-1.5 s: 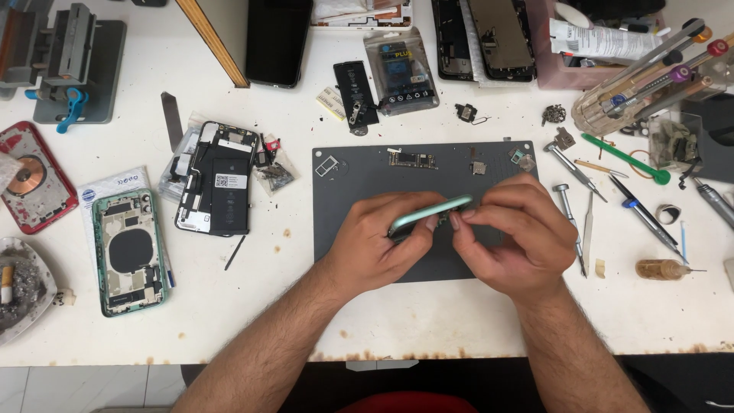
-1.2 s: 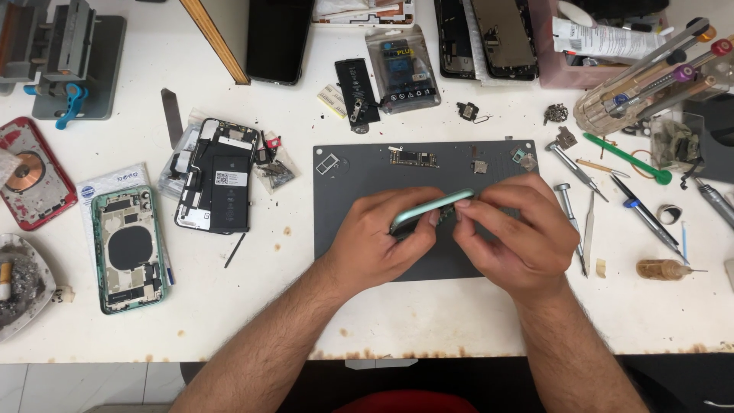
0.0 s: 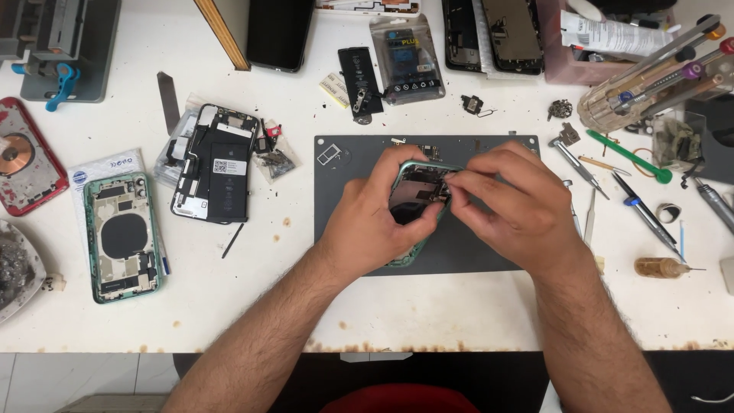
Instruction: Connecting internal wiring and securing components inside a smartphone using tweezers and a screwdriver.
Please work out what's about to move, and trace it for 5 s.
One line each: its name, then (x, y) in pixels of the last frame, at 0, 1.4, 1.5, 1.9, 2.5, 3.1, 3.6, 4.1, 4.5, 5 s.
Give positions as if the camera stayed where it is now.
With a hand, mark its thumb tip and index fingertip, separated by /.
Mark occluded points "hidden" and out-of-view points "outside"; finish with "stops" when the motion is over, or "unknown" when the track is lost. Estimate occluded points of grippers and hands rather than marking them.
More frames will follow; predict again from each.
mint green phone housing: (417, 209) (420, 212) (419, 213) (419, 214) (419, 214) (403, 212) (401, 213) (401, 212) (401, 211) (413, 210)
tiny metal phone part: hidden hidden hidden (448, 193) (460, 191) (483, 162) (491, 192) (500, 190) (505, 185) (505, 185)
left hand: (438, 209)/(424, 160) (448, 212)/(430, 161) (441, 205)/(429, 163) (440, 211)/(430, 167) (440, 214)/(429, 166) (431, 200)/(412, 156) (421, 207)/(404, 148) (414, 208)/(404, 150) (410, 205)/(408, 144) (424, 201)/(418, 141)
right hand: (451, 178)/(454, 176) (459, 180)/(457, 181) (460, 182)/(456, 182) (457, 184)/(454, 184) (468, 182)/(465, 185) (494, 166)/(491, 165) (508, 202)/(496, 188) (516, 196)/(508, 189) (517, 183)/(510, 175) (459, 185)/(470, 139)

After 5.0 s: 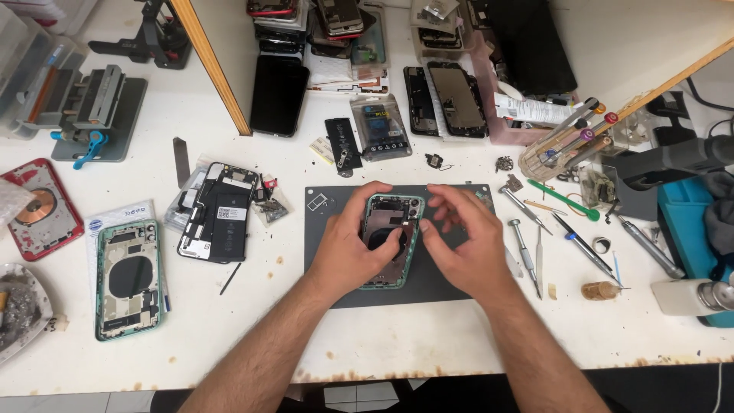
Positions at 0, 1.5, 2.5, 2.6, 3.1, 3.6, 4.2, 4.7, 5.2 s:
left hand: (397, 234)/(390, 188) (405, 236)/(405, 232) (401, 229)/(403, 224) (400, 227)/(403, 222) (401, 229)/(404, 223) (403, 234)/(406, 222) (395, 228)/(396, 221) (394, 227)/(393, 222) (394, 232)/(395, 202)
right hand: (424, 222)/(430, 186) (423, 235)/(439, 208) (424, 231)/(435, 203) (430, 228)/(439, 203) (679, 365)/(691, 371) unknown

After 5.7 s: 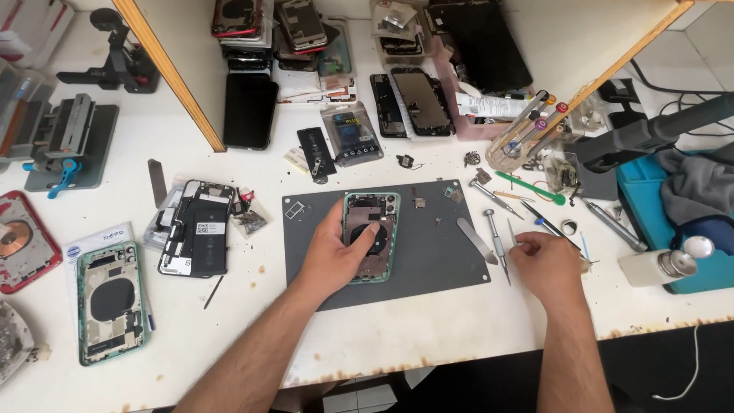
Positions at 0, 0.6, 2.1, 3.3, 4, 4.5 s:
mint green phone housing: (370, 236) (375, 244) (387, 248) (388, 246) (388, 250) (390, 252)
silver tweezers: (514, 242) (410, 239) (398, 231) (401, 235) stops
left hand: (371, 228)/(372, 203) (363, 230)/(359, 190) (361, 214)/(366, 190) (355, 208)/(363, 193) (356, 210)/(364, 194) (362, 217)/(367, 197)
right hand: (520, 254)/(518, 243) (411, 245)/(405, 227) (404, 235)/(397, 224) (413, 243)/(403, 232) stops

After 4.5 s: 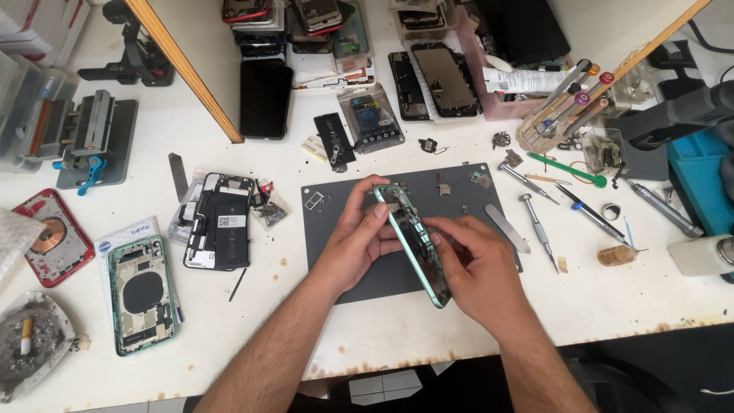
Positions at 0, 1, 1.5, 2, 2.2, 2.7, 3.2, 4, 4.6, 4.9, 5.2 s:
mint green phone housing: (413, 243) (400, 236) (401, 234) (402, 238) (402, 237) (399, 238) stops
silver tweezers: (427, 228) (416, 231) stops
left hand: (382, 207)/(387, 185) (384, 229)/(392, 183) (384, 228)/(386, 182) (384, 222)/(389, 181) (383, 221)/(393, 178) (380, 216)/(394, 173) (377, 214)/(398, 179) stops
right hand: (438, 236)/(426, 220) (420, 240)/(414, 224) (419, 237)/(414, 221) (424, 236)/(415, 219) (424, 236)/(416, 220) (421, 237)/(415, 219) (414, 238)/(416, 221) (416, 234)/(412, 220) (413, 233)/(411, 220) (415, 234)/(414, 226) (411, 237)/(415, 227)

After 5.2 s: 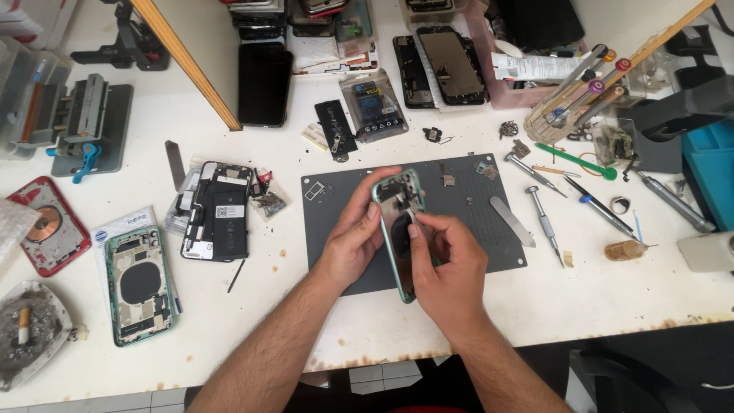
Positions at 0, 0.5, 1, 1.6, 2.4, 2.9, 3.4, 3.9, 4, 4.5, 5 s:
mint green phone housing: (399, 235) (385, 219) (380, 218) (383, 227) (384, 231) (385, 233) (383, 233) (387, 233) stops
silver tweezers: (414, 221) (530, 271) (532, 277) (437, 241) (405, 219) (402, 218) (396, 219) (399, 218) (400, 219) (401, 219) (403, 213)
left hand: (377, 202)/(398, 169) (352, 186)/(373, 155) (346, 185)/(369, 156) (345, 184)/(380, 167) (351, 189)/(383, 172) (353, 189)/(386, 172) (352, 189)/(384, 172) (356, 188)/(390, 167) (357, 188)/(390, 169) stops
right hand: (414, 230)/(417, 220) (525, 272)/(520, 256) (528, 280)/(524, 263) (437, 255)/(435, 237) (405, 225)/(400, 211) (402, 226)/(398, 211) (399, 228)/(394, 213) (401, 226)/(396, 210) (401, 228)/(397, 209) (402, 227)/(396, 211) (411, 222)/(404, 208)

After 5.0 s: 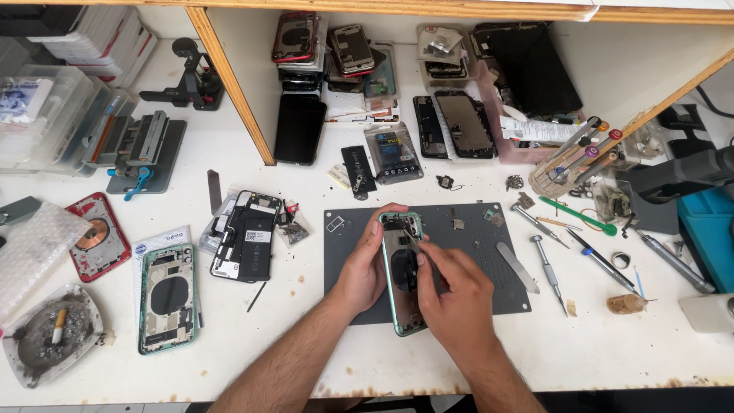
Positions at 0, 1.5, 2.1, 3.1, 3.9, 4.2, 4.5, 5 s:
left hand: (378, 222)/(406, 213) (386, 233)/(411, 213) stops
right hand: (424, 257)/(419, 245) (421, 259)/(420, 249) (420, 261)/(419, 252) (418, 263)/(415, 253) (414, 264)/(412, 255) stops

